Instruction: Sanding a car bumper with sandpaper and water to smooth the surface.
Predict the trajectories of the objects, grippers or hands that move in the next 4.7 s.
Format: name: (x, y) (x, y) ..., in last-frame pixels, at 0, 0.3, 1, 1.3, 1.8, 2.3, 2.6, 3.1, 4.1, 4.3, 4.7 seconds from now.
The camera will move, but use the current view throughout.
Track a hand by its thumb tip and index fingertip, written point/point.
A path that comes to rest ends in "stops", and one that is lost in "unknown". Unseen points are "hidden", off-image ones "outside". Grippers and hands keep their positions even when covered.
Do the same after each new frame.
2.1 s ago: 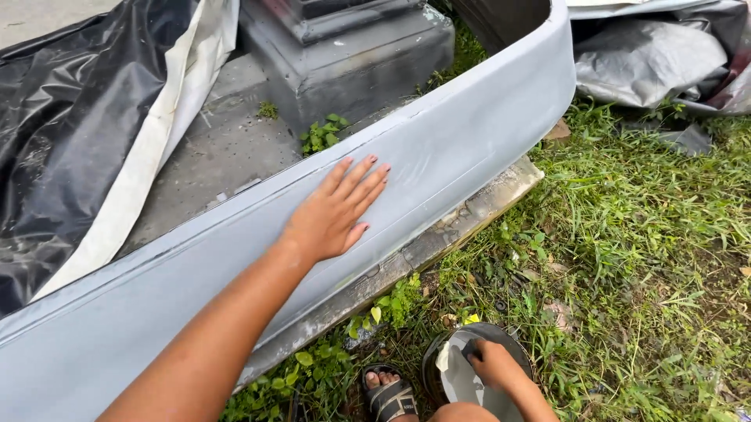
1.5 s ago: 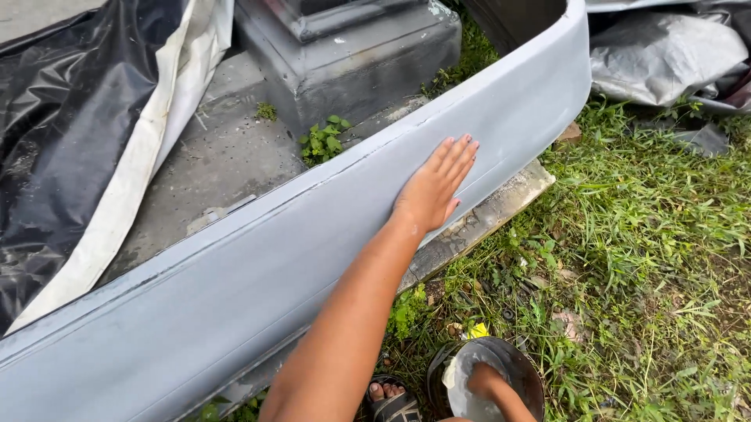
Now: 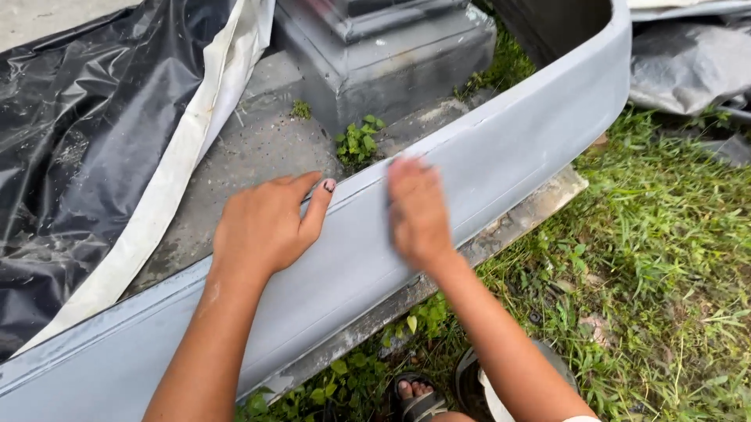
small dark sandpaper piece: (405, 185) (411, 185) (463, 165) (457, 160) (354, 245) (449, 175) (440, 174) (366, 224) (375, 203) (341, 219) (357, 216)
left hand: (327, 187)/(320, 181) (321, 184)/(317, 182) (327, 184)/(312, 184) (330, 185)/(311, 185) (327, 186)/(308, 186) (328, 186)/(307, 185) (327, 186)/(307, 185) (320, 184)/(304, 183) (264, 172)/(281, 189) (252, 266)/(234, 225) (237, 273)/(233, 230)
right hand: (400, 205)/(396, 170) (405, 205)/(398, 171) (431, 189)/(444, 154) (436, 188)/(443, 153) (368, 260)/(352, 223) (415, 203)/(428, 167) (409, 208)/(422, 170) (369, 245)/(360, 207) (355, 234)/(362, 197) (340, 239)/(328, 206) (343, 241)/(343, 205)

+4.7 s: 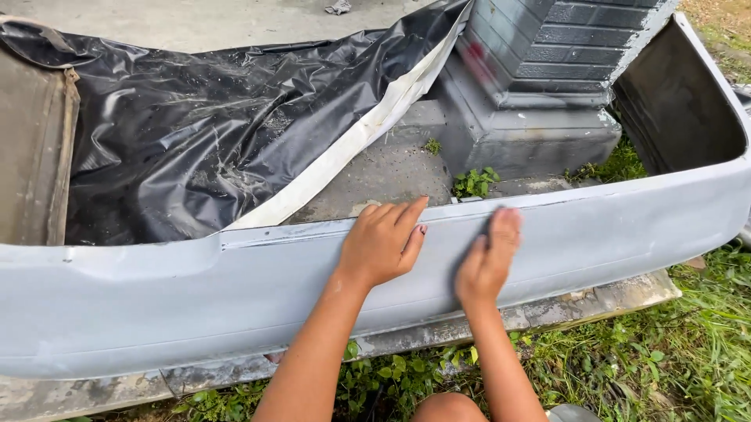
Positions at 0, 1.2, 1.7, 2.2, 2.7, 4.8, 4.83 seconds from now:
small dark sandpaper piece: (495, 227) (505, 225) (448, 246) (548, 230) (456, 244) outside outside
left hand: (418, 229)/(427, 200) (427, 233)/(433, 205) (433, 237)/(434, 206) (427, 230)/(432, 206) (423, 224)/(433, 205) (526, 278)/(557, 243) (519, 281)/(550, 245)
right hand: (475, 244)/(488, 216) (482, 242)/(491, 216) (456, 260)/(455, 232) (515, 239)/(534, 216) (464, 257)/(461, 229) outside outside

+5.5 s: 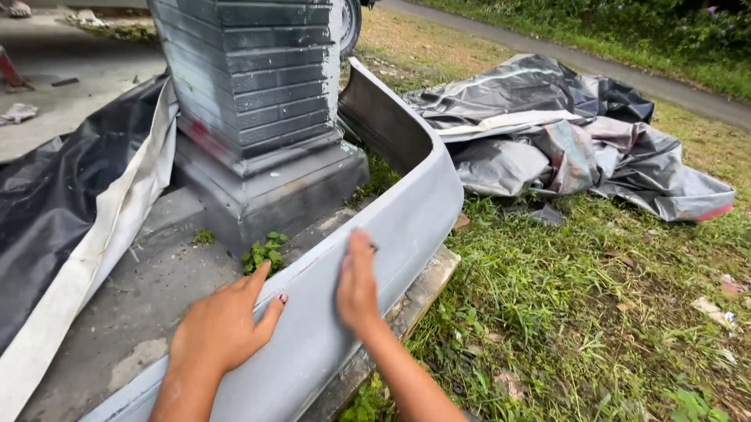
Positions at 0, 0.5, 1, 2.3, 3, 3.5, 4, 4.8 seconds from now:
small dark sandpaper piece: (367, 249) (360, 266) (378, 250) (366, 267) (353, 283) (391, 246) (363, 281) (360, 289)
left hand: (280, 299)/(264, 263) (286, 302)/(271, 278) (289, 301)/(273, 282) (291, 301)/(269, 284) stops
right hand: (348, 259)/(354, 233) (334, 279)/(343, 249) (357, 257)/(360, 234) (347, 283)/(348, 252) (338, 304)/(337, 272) (381, 249)/(391, 228) (344, 294)/(352, 263) (346, 307)/(349, 274)

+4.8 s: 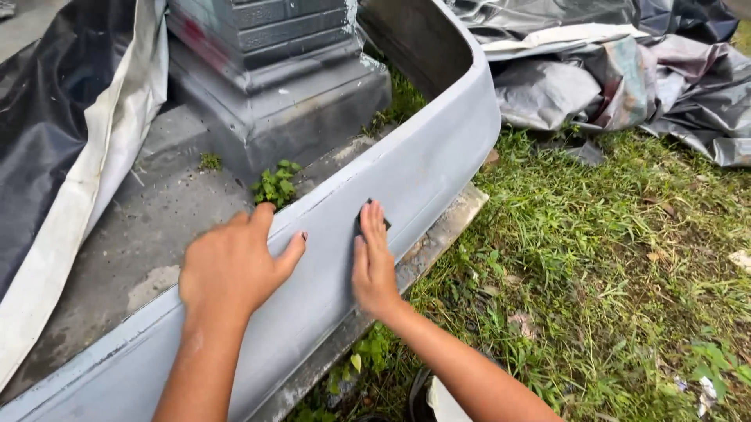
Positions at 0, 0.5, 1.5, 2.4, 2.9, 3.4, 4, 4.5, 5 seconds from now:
small dark sandpaper piece: (375, 222) (422, 178) (400, 196) (408, 171) (356, 224) (392, 185) (333, 222) (408, 164) (394, 197)
left hand: (300, 236)/(269, 215) (301, 235)/(267, 212) (302, 235)/(269, 213) (301, 233)/(269, 220) (299, 227)/(267, 232) (290, 222)/(265, 233) (286, 217)/(263, 230) stops
right hand: (359, 240)/(364, 204) (411, 181)/(423, 159) (389, 202)/(394, 173) (391, 170)/(403, 144) (335, 251)/(336, 212) (375, 194)/(378, 166) (323, 255)/(309, 224) (395, 170)/(399, 144) (378, 211)/(382, 179)

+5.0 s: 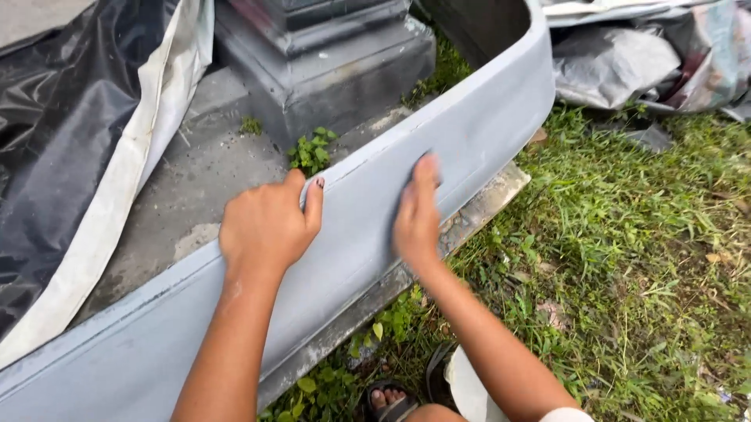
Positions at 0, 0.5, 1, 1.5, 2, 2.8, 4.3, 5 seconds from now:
small dark sandpaper piece: (427, 175) (371, 219) (381, 211) (405, 191) (451, 152) (388, 187) (482, 344) (513, 363)
left hand: (317, 187)/(295, 202) (318, 188)/(293, 201) (317, 189)/(292, 201) (318, 189)/(292, 200) (319, 192)/(292, 204) (317, 190)/(292, 202) (326, 207)/(290, 192) (334, 211)/(294, 191)
right hand: (409, 188)/(416, 155) (358, 246)/(358, 210) (362, 235)/(370, 197) (383, 210)/(396, 176) (433, 154)/(451, 129) (370, 212)/(370, 181) (495, 335)/(484, 336) (484, 404)/(470, 387)

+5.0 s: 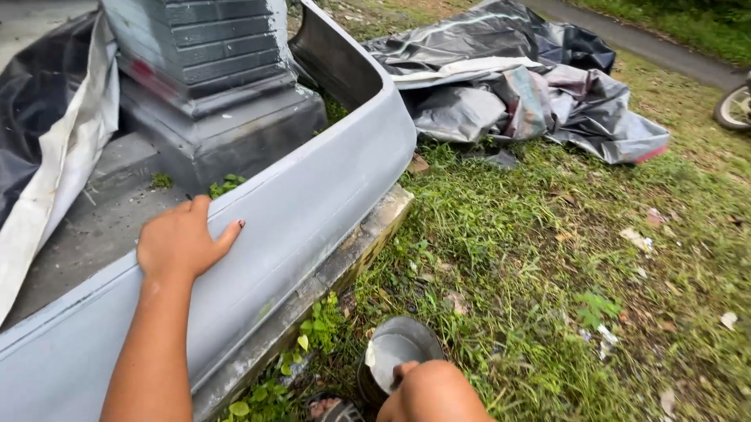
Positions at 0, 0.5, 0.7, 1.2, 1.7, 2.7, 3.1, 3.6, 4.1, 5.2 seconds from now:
small dark sandpaper piece: (410, 332) (426, 332) (413, 336) (389, 371) (413, 338) (306, 180) (267, 217) (263, 223) (268, 229) (280, 231)
left hand: (237, 223)/(203, 216) (234, 231)/(203, 221) (234, 229)/(203, 219) (232, 228)/(199, 225) (233, 227)/(203, 218) (211, 221)/(209, 211) (208, 220)/(207, 210) (207, 223)/(206, 209) (211, 221)/(207, 214) (221, 224)/(208, 213)
right hand: (398, 377)/(387, 368) (439, 339)/(422, 330) (419, 337)/(408, 338) (387, 376)/(383, 379) (402, 328)/(394, 337) (290, 196)/(289, 172) (249, 243)/(248, 211) (240, 248)/(248, 217) (243, 251)/(257, 219) (249, 245)/(271, 217)

